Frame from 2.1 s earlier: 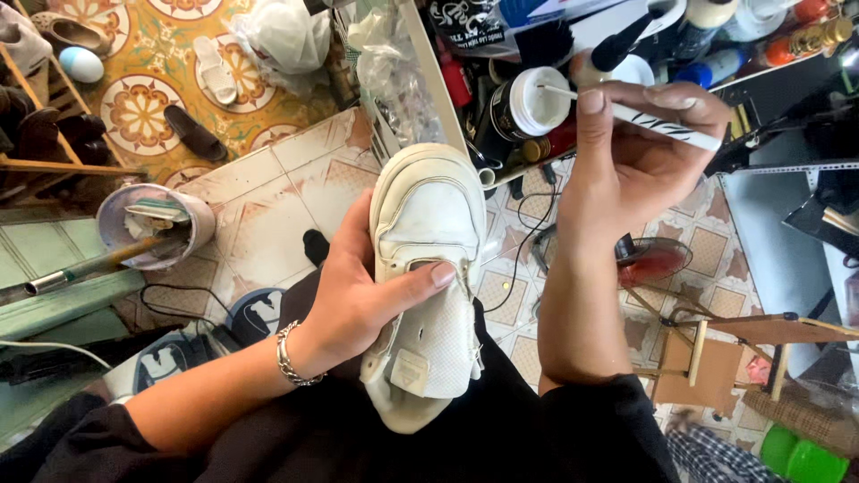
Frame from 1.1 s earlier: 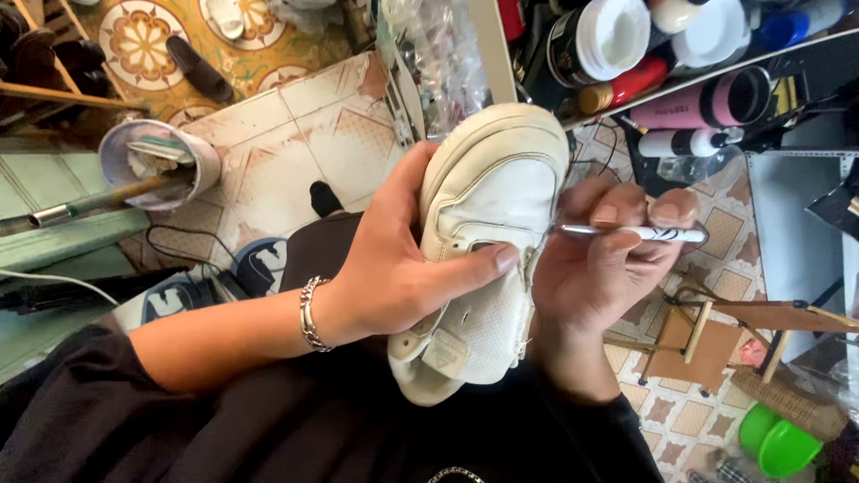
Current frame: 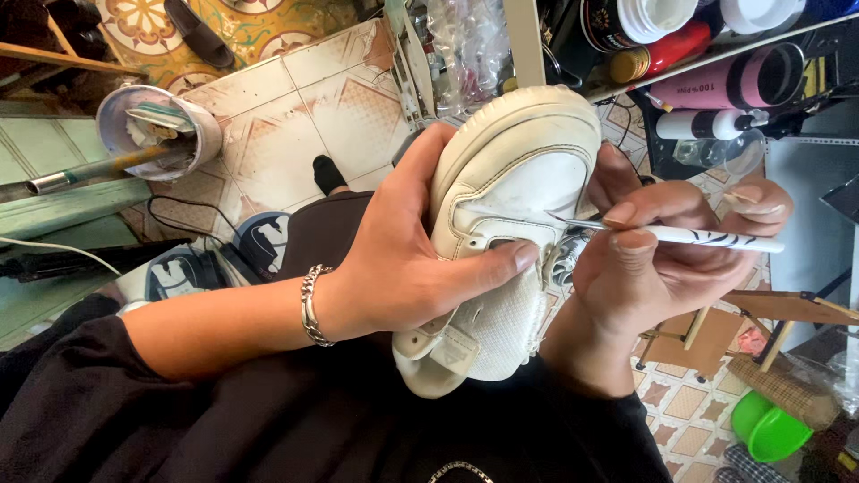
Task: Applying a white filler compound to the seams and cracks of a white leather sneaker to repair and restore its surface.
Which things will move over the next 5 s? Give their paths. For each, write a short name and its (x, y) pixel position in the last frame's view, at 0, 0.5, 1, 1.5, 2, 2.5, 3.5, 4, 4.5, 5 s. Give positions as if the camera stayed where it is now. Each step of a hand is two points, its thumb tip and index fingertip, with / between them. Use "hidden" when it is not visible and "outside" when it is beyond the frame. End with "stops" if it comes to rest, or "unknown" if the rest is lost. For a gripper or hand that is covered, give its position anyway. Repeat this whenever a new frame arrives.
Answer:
thin applicator tool with black-striped white handle: (667, 233) (659, 234) (663, 229) (668, 228) (667, 233) (661, 233) (657, 240) (653, 235) (649, 234) (647, 231)
right hand: (633, 233)/(725, 197) (621, 225)/(716, 209) (633, 221)/(718, 195) (642, 224)/(720, 203) (639, 227)/(707, 219) (629, 226)/(702, 223) (627, 241)/(704, 230) (620, 225)/(698, 223) stops

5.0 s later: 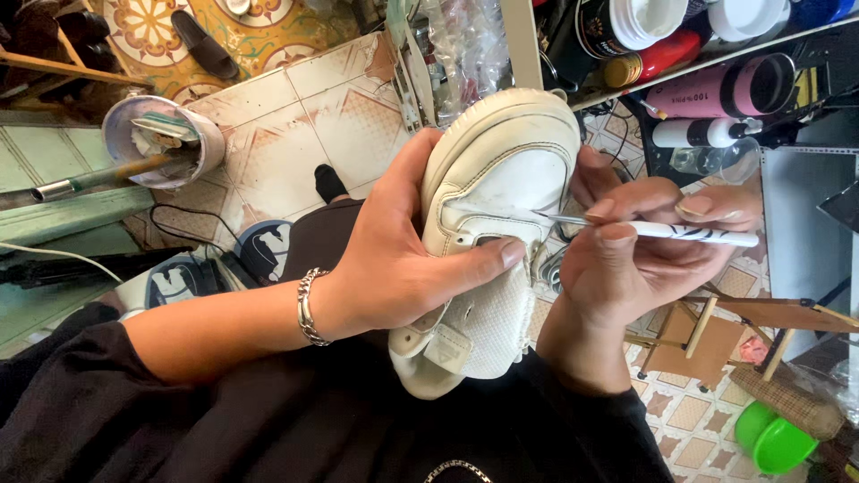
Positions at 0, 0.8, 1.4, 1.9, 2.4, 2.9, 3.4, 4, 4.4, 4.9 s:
white leather sneaker: (483, 239) (463, 241) (438, 229) (440, 224) (455, 213) (456, 224) (455, 238) (446, 245) (437, 241) (434, 241)
thin applicator tool with black-striped white handle: (644, 228) (597, 234) (806, 191) (790, 33) (782, 23) (790, 23) (723, 140) (589, 261) (570, 254) (567, 250)
left hand: (515, 250)/(480, 174) (498, 235)/(469, 158) (466, 210)/(452, 122) (477, 202)/(467, 111) (487, 194)/(474, 103) (484, 192)/(465, 113) (483, 222)/(464, 122) (476, 250)/(454, 156) (467, 249)/(435, 174) (463, 249)/(427, 180)
right hand: (616, 227)/(692, 221) (532, 196)/(510, 186) (858, 215)/(839, 124) outside outside outside (723, 136)/(743, 133) (568, 262)/(609, 265) (547, 257)/(593, 262) (549, 246)/(591, 258)

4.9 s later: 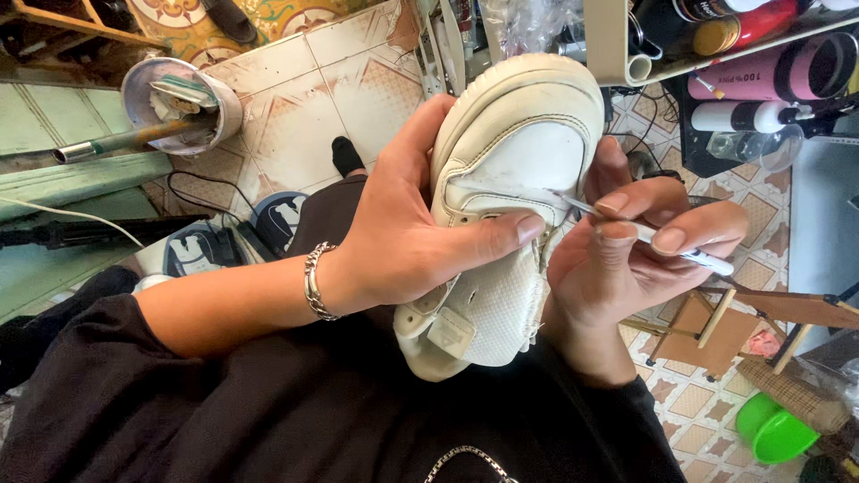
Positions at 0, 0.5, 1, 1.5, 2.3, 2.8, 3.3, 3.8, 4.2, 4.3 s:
white leather sneaker: (499, 215) (501, 216) (503, 216) (503, 214) (489, 209) (475, 223) (474, 222) (494, 215) (510, 212) (511, 210)
thin applicator tool with black-striped white handle: (640, 231) (644, 237) (646, 237) (645, 233) (712, 203) outside outside (795, 159) (664, 212) (658, 214)
left hand: (533, 225)/(494, 148) (536, 227)/(501, 150) (538, 228)/(507, 141) (537, 224)/(504, 145) (527, 202)/(502, 108) (514, 190)/(492, 98) (509, 182)/(488, 105) (534, 190)/(507, 98) (547, 205)/(520, 112) (550, 204)/(518, 118)
right hand: (623, 225)/(665, 240) (622, 232)/(666, 245) (622, 229)/(670, 247) (622, 226)/(669, 240) (693, 172)/(751, 201) outside outside (786, 126)/(823, 151) (636, 213)/(673, 221) (632, 214)/(666, 222)

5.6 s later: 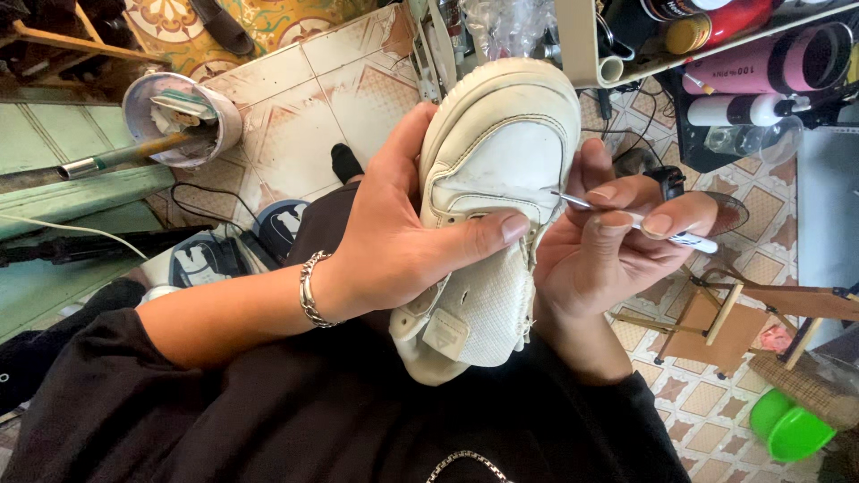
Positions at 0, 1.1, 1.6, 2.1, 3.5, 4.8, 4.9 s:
thin applicator tool with black-striped white handle: (634, 220) (644, 228) (642, 231) (642, 234) (717, 183) (620, 201) (627, 204)
left hand: (516, 224)/(481, 145) (518, 224)/(486, 141) (517, 225)/(484, 142) (516, 224)/(482, 140) (520, 194)/(483, 123) (525, 200)/(482, 134) (526, 201)/(483, 133)
right hand: (608, 217)/(647, 225) (615, 216)/(659, 230) (614, 219)/(658, 234) (614, 223)/(657, 238) (703, 156)/(733, 171) (595, 198)/(627, 206) (602, 201)/(633, 208)

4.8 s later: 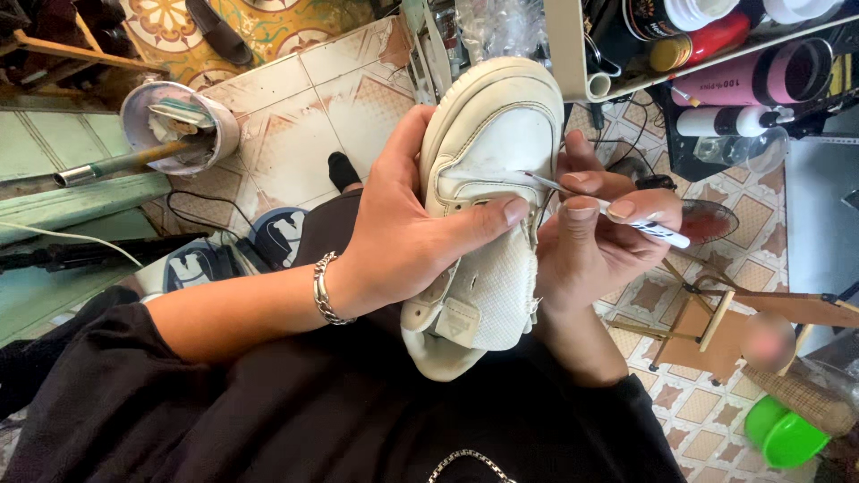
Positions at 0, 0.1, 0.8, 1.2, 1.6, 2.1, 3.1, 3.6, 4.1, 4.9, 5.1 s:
white leather sneaker: (481, 216) (480, 216) (480, 212) (480, 212) (480, 213) (480, 213) (476, 214) (461, 226) (468, 223) (488, 209) (487, 208)
thin applicator tool with black-striped white handle: (607, 208) (613, 211) (619, 217) (622, 217) (623, 220) (625, 224) (648, 220) (851, 13) (838, 84) (644, 219) (645, 216)
left hand: (517, 207)/(475, 145) (517, 208)/(477, 144) (516, 206)/(470, 145) (517, 205)/(470, 145) (516, 207)/(473, 142) (514, 208)/(473, 146) (513, 207)/(478, 130) (491, 200)/(462, 127) (498, 196)/(469, 119) (525, 205)/(494, 126) (524, 203)/(489, 131)
right hand: (583, 205)/(614, 213) (589, 208)/(619, 215) (586, 197)/(629, 212) (591, 196)/(632, 213) (587, 199)/(626, 215) (593, 199)/(631, 219) (621, 193)/(660, 210) outside (824, 63)/(851, 77) (611, 191)/(656, 209) (608, 188)/(656, 205)

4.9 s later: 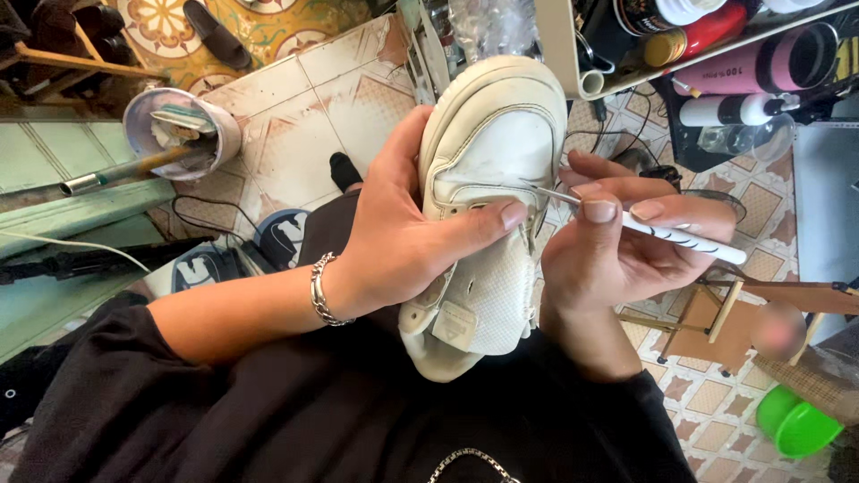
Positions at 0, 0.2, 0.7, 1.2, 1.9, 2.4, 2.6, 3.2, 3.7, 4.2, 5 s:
white leather sneaker: (481, 216) (479, 214) (476, 215) (476, 215) (473, 217) (471, 213) (471, 213) (471, 210) (467, 207) stops
thin applicator tool with black-striped white handle: (636, 223) (636, 219) (635, 220) (625, 226) (625, 225) (634, 222) (631, 220) (636, 213) (616, 218) (581, 230) (619, 231)
left hand: (516, 212)/(484, 133) (515, 210)/(480, 137) (510, 213)/(473, 143) (510, 214)/(475, 141) (506, 213)/(473, 136) (505, 210)/(472, 130) (505, 210)/(473, 129) (504, 207)/(474, 122) (503, 197)/(467, 123) (501, 200)/(459, 138) (499, 204)/(460, 126)
right hand: (602, 195)/(648, 212) (599, 192)/(647, 207) (605, 200)/(649, 213) (588, 204)/(640, 220) (586, 208)/(636, 217) (599, 205)/(646, 216) (601, 203)/(640, 215) (611, 194)/(647, 210) (577, 193)/(625, 216) (542, 198)/(595, 227) (585, 207)/(633, 228)

